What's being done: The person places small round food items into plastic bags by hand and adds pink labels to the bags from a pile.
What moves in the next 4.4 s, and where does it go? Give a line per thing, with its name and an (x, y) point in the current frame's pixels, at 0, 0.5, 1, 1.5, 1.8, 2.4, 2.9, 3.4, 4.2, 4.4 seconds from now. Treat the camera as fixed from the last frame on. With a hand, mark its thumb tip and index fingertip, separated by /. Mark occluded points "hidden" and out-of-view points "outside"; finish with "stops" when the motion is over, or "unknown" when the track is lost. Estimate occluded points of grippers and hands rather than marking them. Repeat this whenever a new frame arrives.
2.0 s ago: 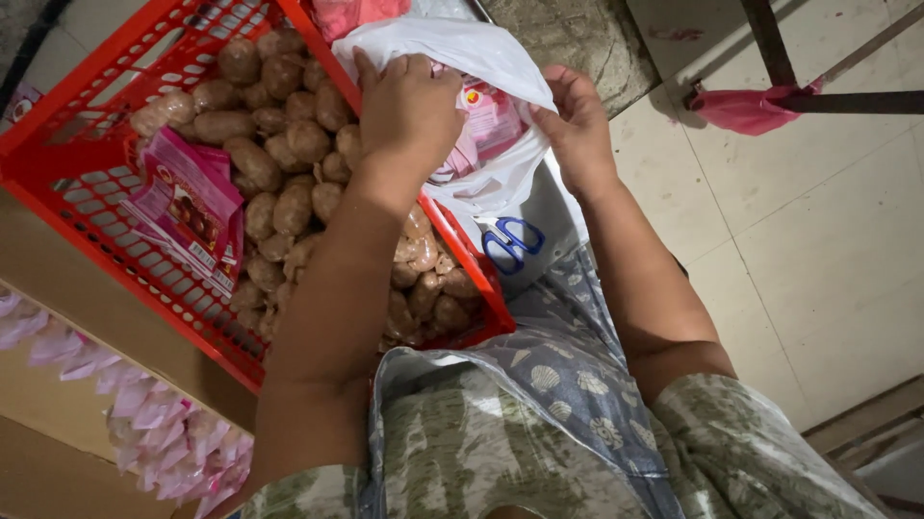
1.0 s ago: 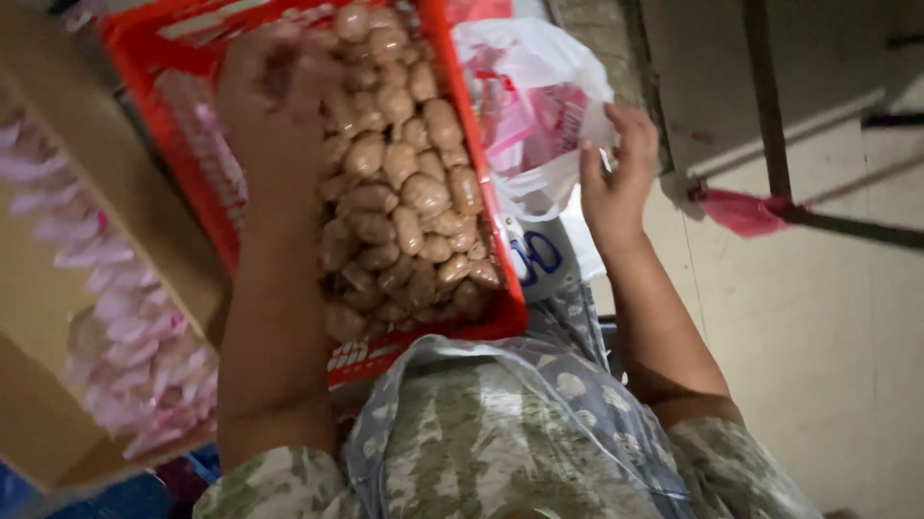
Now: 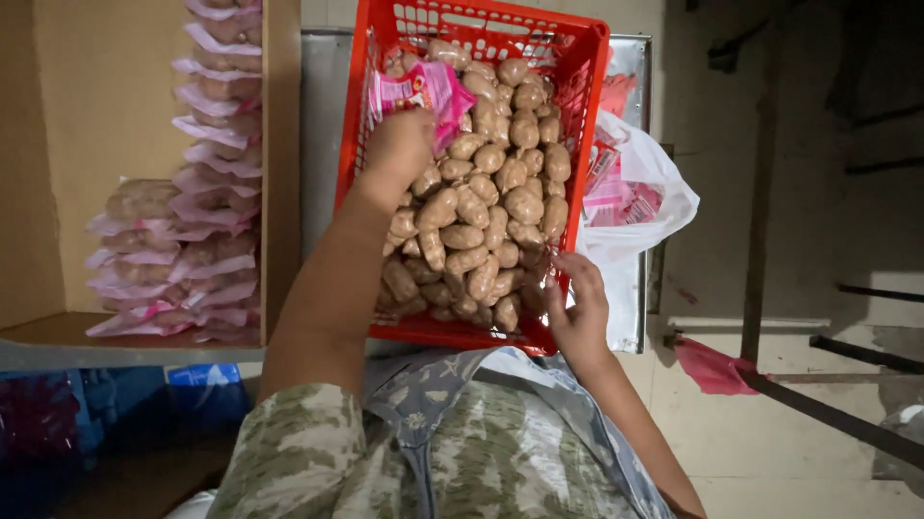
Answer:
pink and clear plastic pouch: (419, 92) (407, 99) (453, 152) (475, 196) (488, 197) (500, 236) (514, 239) (534, 243) (555, 289) (562, 286)
left hand: (430, 139)/(432, 137) (386, 116)/(383, 107) (445, 200)/(457, 182) (462, 243)/(467, 216) (465, 242)/(471, 222) (454, 243)/(462, 228) (518, 255)/(504, 222) (525, 252)/(517, 231) (467, 219)/(455, 196) (451, 221)/(440, 190)
right hand: (552, 280)/(552, 261) (511, 249)/(515, 224) (489, 170)/(479, 175) (493, 195)/(489, 209) (508, 199)/(509, 198) (532, 200)/(534, 204) (530, 218)/(546, 224) (561, 233)/(570, 225) (587, 260)/(597, 293) (598, 256)/(595, 248)

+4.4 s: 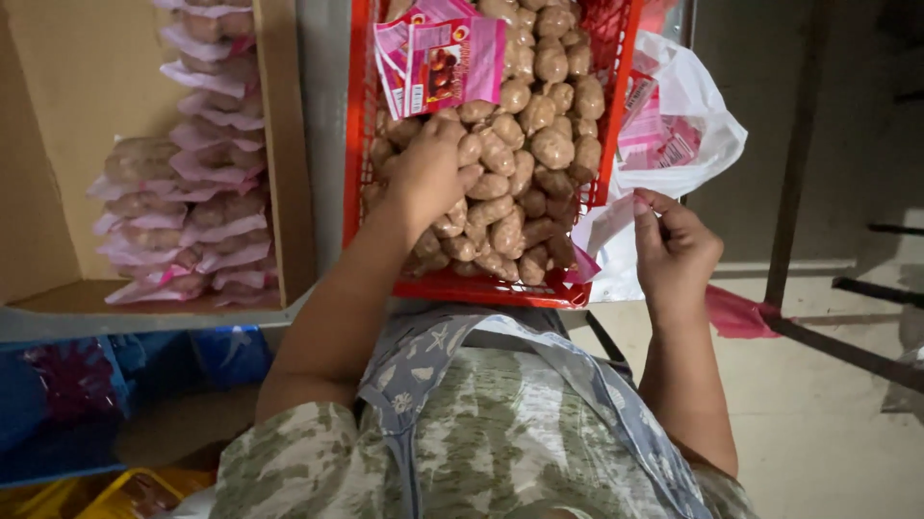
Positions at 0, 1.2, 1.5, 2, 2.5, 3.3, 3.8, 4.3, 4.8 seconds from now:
pink and clear plastic pouch: (601, 238) (571, 157) (594, 127) (591, 135) (579, 140) (571, 141) (546, 126) (537, 133) (534, 141)
string of small round sausages: (465, 151) (530, 191) (530, 205) (535, 173) (509, 186) (546, 159) (555, 131) (536, 128) (532, 135)
left hand: (473, 171)/(460, 136) (536, 204)/(563, 172) (536, 238)/(563, 181) (537, 144)/(536, 153) (528, 170)/(530, 152) (509, 189)/(520, 159) (513, 155)/(522, 129) (517, 137)/(512, 121) (510, 168)/(515, 121)
right hand: (643, 203)/(640, 194) (605, 121)/(603, 92) (585, 133)/(579, 110) (574, 143)/(566, 130) (551, 158)/(550, 160) (548, 155)/(549, 131) (608, 133)/(617, 83) (524, 146)/(547, 116) (531, 153)/(531, 150)

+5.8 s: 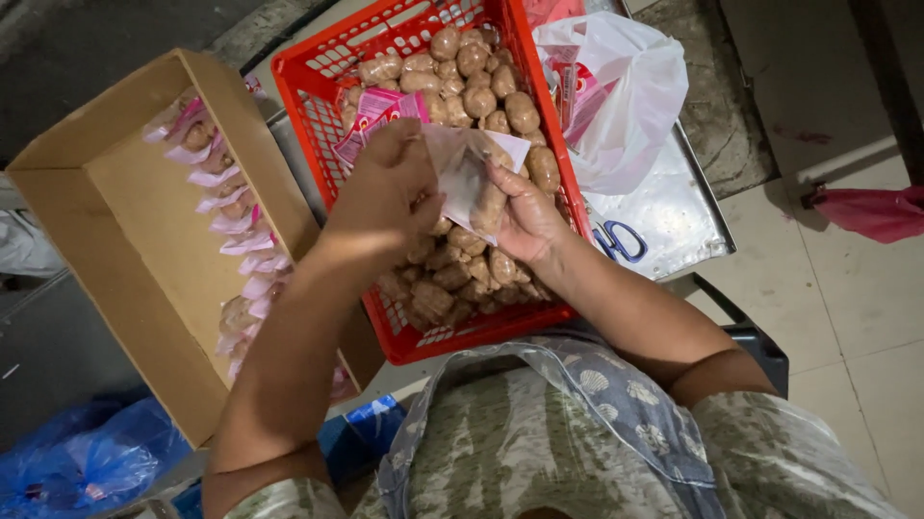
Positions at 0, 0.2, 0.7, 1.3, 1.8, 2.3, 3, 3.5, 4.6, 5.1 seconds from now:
pink and clear plastic pouch: (474, 173) (471, 163) (454, 143) (453, 131) (458, 130) (452, 120) (453, 127) (458, 139) (441, 141) (438, 160)
string of small round sausages: (471, 173) (467, 161) (451, 135) (452, 122) (455, 121) (450, 115) (457, 127) (461, 139) (441, 148) (442, 176)
left hand: (440, 209)/(427, 196) (439, 195)/(426, 180) (431, 174)/(422, 172) (429, 158)/(426, 157) (444, 170)/(438, 180) (471, 183)/(418, 141) (442, 133)/(437, 119) (442, 119)/(412, 64) (400, 119)/(403, 138) (432, 122)/(429, 135)
right hand: (489, 170)/(478, 167) (490, 154)/(471, 151) (478, 138)/(450, 135) (477, 123)/(444, 122) (480, 120)/(456, 127) (481, 117)/(458, 106) (475, 135)/(465, 103) (451, 165)/(450, 115) (494, 125)/(457, 132) (442, 145)/(438, 135)

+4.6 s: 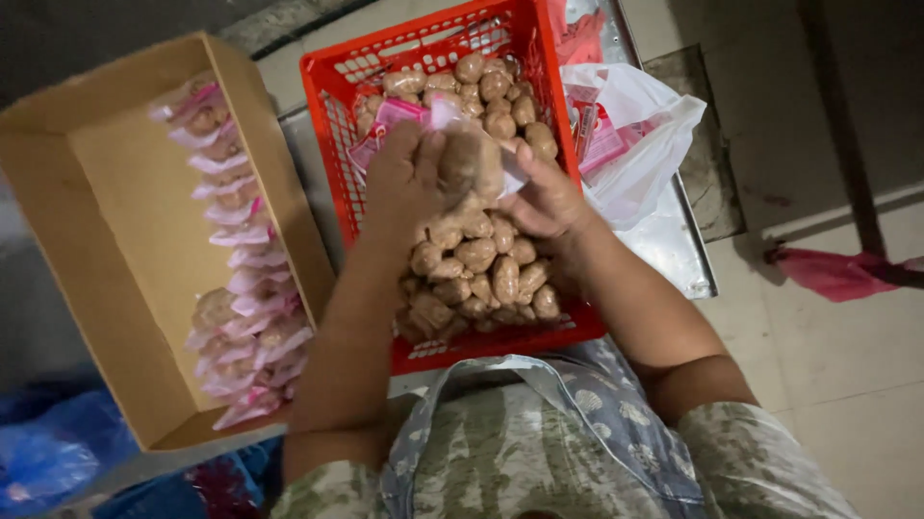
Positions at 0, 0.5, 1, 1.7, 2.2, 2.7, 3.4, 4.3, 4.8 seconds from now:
pink and clear plastic pouch: (469, 156) (450, 187) (433, 182) (450, 178) (457, 136) (456, 153) (477, 171) (151, 309) (205, 301)
string of small round sausages: (468, 163) (453, 201) (439, 197) (454, 191) (462, 147) (457, 163) (475, 179) (158, 308) (207, 293)
left hand: (436, 129)/(434, 148) (469, 136)/(465, 149) (443, 97)/(451, 122) (432, 170)/(427, 162) (434, 137)/(432, 133) (455, 148)/(419, 103) (462, 136)/(452, 151) (119, 322)/(132, 308) (206, 320)/(189, 331)
right hand: (521, 148)/(481, 150) (476, 159)/(475, 149) (491, 120)/(495, 144) (508, 113)/(499, 129) (520, 127)/(471, 110) (466, 152)/(453, 129) (461, 170)/(467, 150) (558, 177)/(551, 163) (516, 170)/(517, 157)

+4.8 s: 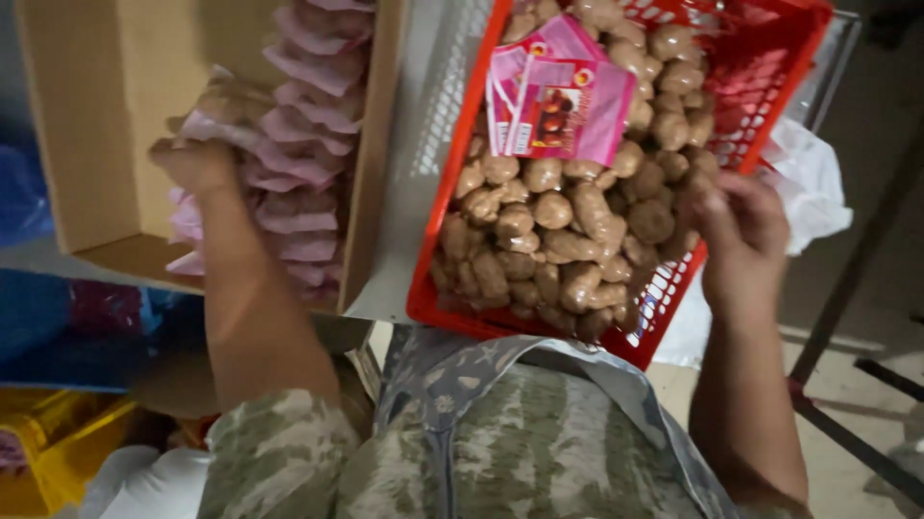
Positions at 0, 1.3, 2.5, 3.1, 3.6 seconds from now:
pink and clear plastic pouch: (224, 112) (280, 145) stops
pink and clear plastic pouch: (575, 111) (627, 144) (744, 197) (748, 198) (796, 212)
string of small round sausages: (231, 104) (282, 140) stops
left hand: (205, 131)/(178, 132) (597, 142)/(594, 48) (708, 211)/(732, 184) (716, 188)/(712, 196) (642, 214)/(579, 205)
right hand: (707, 198)/(719, 185) (657, 215)/(661, 182) (762, 193)/(767, 198) (785, 195)/(771, 222) (861, 223)/(887, 198)

